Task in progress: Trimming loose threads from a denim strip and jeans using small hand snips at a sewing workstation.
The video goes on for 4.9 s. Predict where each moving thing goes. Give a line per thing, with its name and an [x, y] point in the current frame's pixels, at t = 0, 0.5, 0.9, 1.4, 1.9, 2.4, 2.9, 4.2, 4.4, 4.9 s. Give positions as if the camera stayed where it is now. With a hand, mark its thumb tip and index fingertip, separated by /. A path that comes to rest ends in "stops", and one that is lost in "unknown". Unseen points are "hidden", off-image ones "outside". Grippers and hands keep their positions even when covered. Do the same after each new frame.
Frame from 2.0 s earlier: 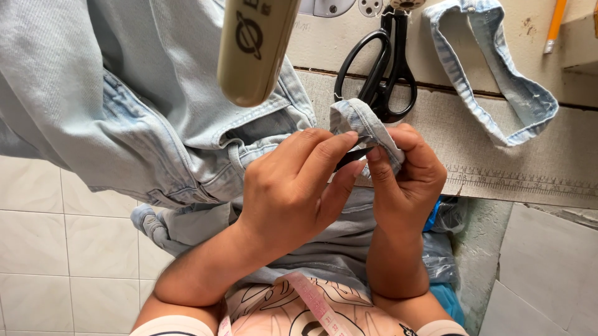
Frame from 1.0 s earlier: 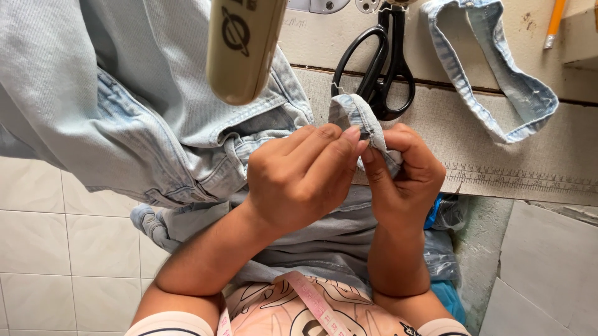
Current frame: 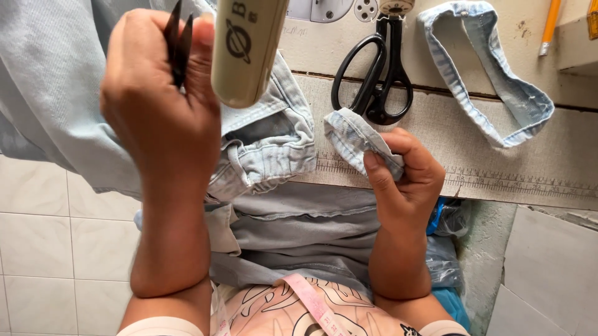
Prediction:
small black thread snips: [178, 54] [329, 153] [307, 114] [346, 160] [348, 150] [330, 156] [323, 136] [358, 134] [320, 144] [330, 137]
light blue denim strip: [361, 140] [375, 147] [361, 142] [374, 133] [373, 133] [373, 139] [370, 143] [378, 135] [380, 137] [378, 145]
left hand: [217, 42]/[199, 53] [323, 138]/[347, 125] [321, 101]/[316, 95] [352, 162]/[349, 139] [352, 154]/[349, 134] [368, 165]/[345, 128] [322, 108]/[324, 117] [354, 135]/[355, 130] [362, 146]/[347, 114] [342, 111]/[336, 116]
right hand: [367, 153]/[369, 142] [363, 153]/[361, 144] [358, 150]/[363, 140] [372, 146]/[376, 136] [372, 147]/[376, 137] [370, 150]/[372, 141] [366, 151]/[370, 140] [374, 149]/[379, 136] [381, 151]/[385, 137] [375, 153]/[380, 139]

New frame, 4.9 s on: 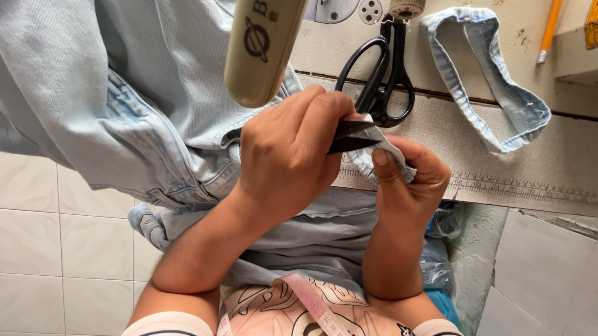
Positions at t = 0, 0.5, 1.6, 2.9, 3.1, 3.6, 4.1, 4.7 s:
small black thread snips: [341, 136] [346, 128] [347, 156] [328, 154] [352, 168] [182, 58] stops
light blue denim strip: [381, 146] [390, 139] [373, 124] [363, 143] [365, 144] [376, 147] [351, 199] [338, 240]
left hand: [350, 111]/[344, 116] [348, 119]/[351, 111] [353, 155]/[348, 135] [358, 153]/[353, 139] [345, 142]/[343, 145] [341, 164]/[307, 118] [312, 198]/[314, 207] [314, 229]/[335, 226]
right hand: [378, 154]/[382, 141] [377, 145]/[362, 150] [377, 140]/[379, 142] [366, 157]/[359, 164] [367, 153]/[360, 154] [390, 159]/[389, 154] [350, 208]/[361, 210] [352, 261]/[376, 229]

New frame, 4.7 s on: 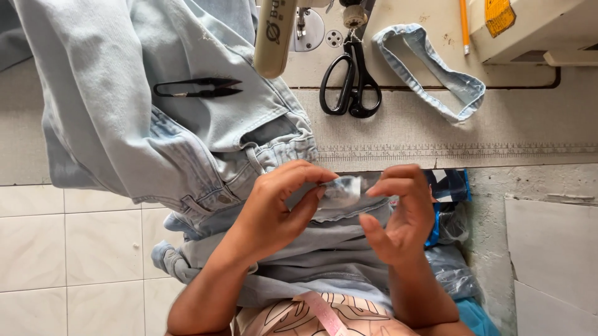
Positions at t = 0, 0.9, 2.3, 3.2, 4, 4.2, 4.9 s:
small black thread snips: [200, 88] [200, 88] [200, 88] [204, 88] [311, 137] [316, 136] [323, 139]
light blue denim strip: [340, 190] [297, 223] [351, 186] [387, 115] [344, 126] [353, 115] [354, 120]
left hand: [320, 188]/[336, 178] [229, 209]/[260, 218] [345, 190]/[336, 213] [204, 94]/[198, 80] [343, 130]/[332, 141] [351, 134]/[331, 149] [339, 138]/[337, 131]
right hand: [356, 210]/[370, 185] [351, 220]/[341, 228] [361, 195]/[364, 205] [395, 141]/[412, 91] [346, 143]/[351, 141] [339, 156]/[352, 154] [350, 148]/[344, 154]

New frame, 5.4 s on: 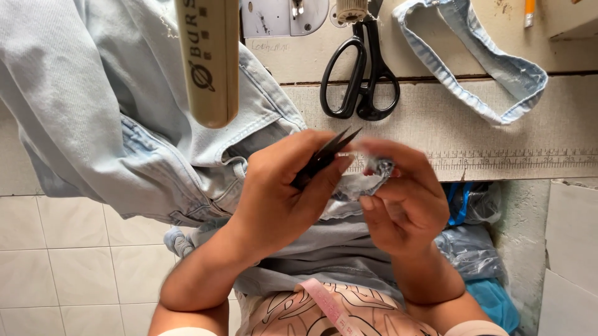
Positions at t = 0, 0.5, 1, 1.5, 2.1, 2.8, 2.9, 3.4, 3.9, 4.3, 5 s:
small black thread snips: [318, 162] [351, 192] [348, 189] [317, 191] [323, 184] [320, 188] [338, 205] [335, 204] [325, 200] [333, 183] [332, 161]
light blue denim strip: [369, 176] [369, 166] [364, 173] [367, 169] [367, 155] [368, 171] [358, 171] [358, 179] [360, 180] [371, 156] [372, 161]
left hand: [342, 157]/[340, 150] [352, 200]/[353, 166] [356, 196]/[351, 169] [358, 207]/[341, 160] [332, 179]/[345, 169] [339, 197]/[331, 161] [343, 210]/[341, 183] [346, 207]/[341, 193] [340, 190]/[329, 200] [331, 177]/[342, 168] [356, 162]/[344, 166]
right hand: [368, 188]/[366, 192] [377, 180]/[373, 183] [362, 200]/[365, 194] [356, 191]/[358, 188] [352, 187]/[353, 192] [366, 188]/[361, 187] [366, 194]/[360, 191] [365, 199]/[362, 193] [360, 198]/[363, 198] [362, 189]/[365, 197] [367, 187]/[376, 197]

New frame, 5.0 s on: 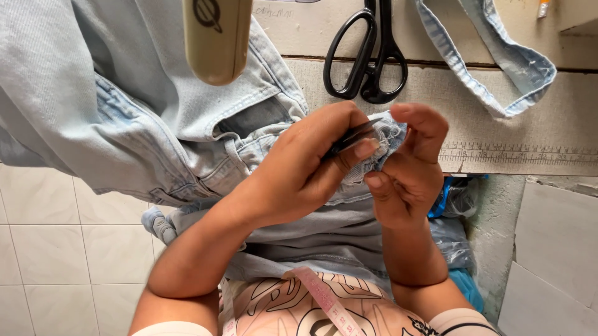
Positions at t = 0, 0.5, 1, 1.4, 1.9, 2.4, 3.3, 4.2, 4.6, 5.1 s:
small black thread snips: [344, 142] [362, 190] [361, 183] [361, 189] [357, 191] [345, 178] [330, 164] [337, 172] [348, 189] [340, 175]
light blue denim strip: [383, 145] [371, 159] [364, 156] [363, 161] [362, 160] [360, 157] [372, 140] [375, 163] [358, 162] [353, 155]
left hand: [370, 143]/[355, 148] [357, 199]/[355, 162] [353, 193]/[355, 164] [353, 195]/[353, 170] [352, 199]/[353, 170] [351, 180]/[343, 174] [346, 156]/[342, 143] [350, 182]/[344, 144] [346, 196]/[346, 172] [341, 177]/[334, 182]
right hand: [374, 173]/[379, 185] [375, 173]/[366, 174] [370, 172]/[361, 165] [371, 179]/[361, 170] [371, 178]/[360, 171] [358, 183]/[374, 183] [366, 158]/[370, 172] [371, 177]/[368, 180] [362, 195]/[372, 189] [358, 187]/[365, 153]

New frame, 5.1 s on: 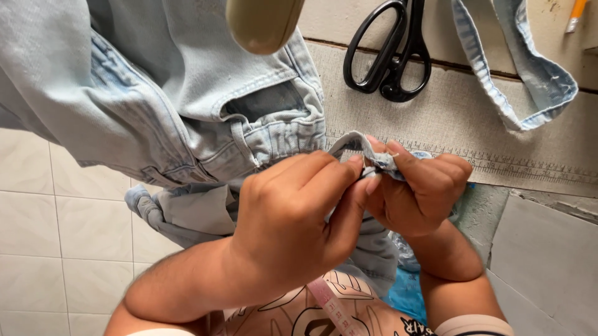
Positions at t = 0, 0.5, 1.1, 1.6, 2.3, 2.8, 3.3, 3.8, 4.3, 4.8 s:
small black thread snips: [363, 174] [331, 166] [350, 146] [365, 151] [385, 190] [381, 176] [337, 155] [355, 148] [363, 190] [376, 192]
light blue denim strip: [372, 153] [388, 153] [388, 138] [397, 167] [393, 165] [388, 160] [388, 145] [390, 161] [388, 164] [382, 169]
left hand: [364, 176]/[354, 180] [367, 165]/[334, 179] [385, 168]/[365, 140] [396, 155]/[371, 167] [384, 205]/[381, 173] [376, 182]/[373, 164] [382, 176]/[357, 141] [391, 151]/[363, 163] [378, 208]/[368, 162] [376, 204]/[368, 186]
right hand: [371, 186]/[379, 151] [374, 164]/[378, 168] [384, 163]/[377, 169] [387, 192]/[388, 194] [383, 205]/[386, 192] [373, 195]/[378, 178] [379, 167]/[374, 166] [385, 191]/[390, 191] [385, 197]/[382, 192] [376, 211]/[382, 197]

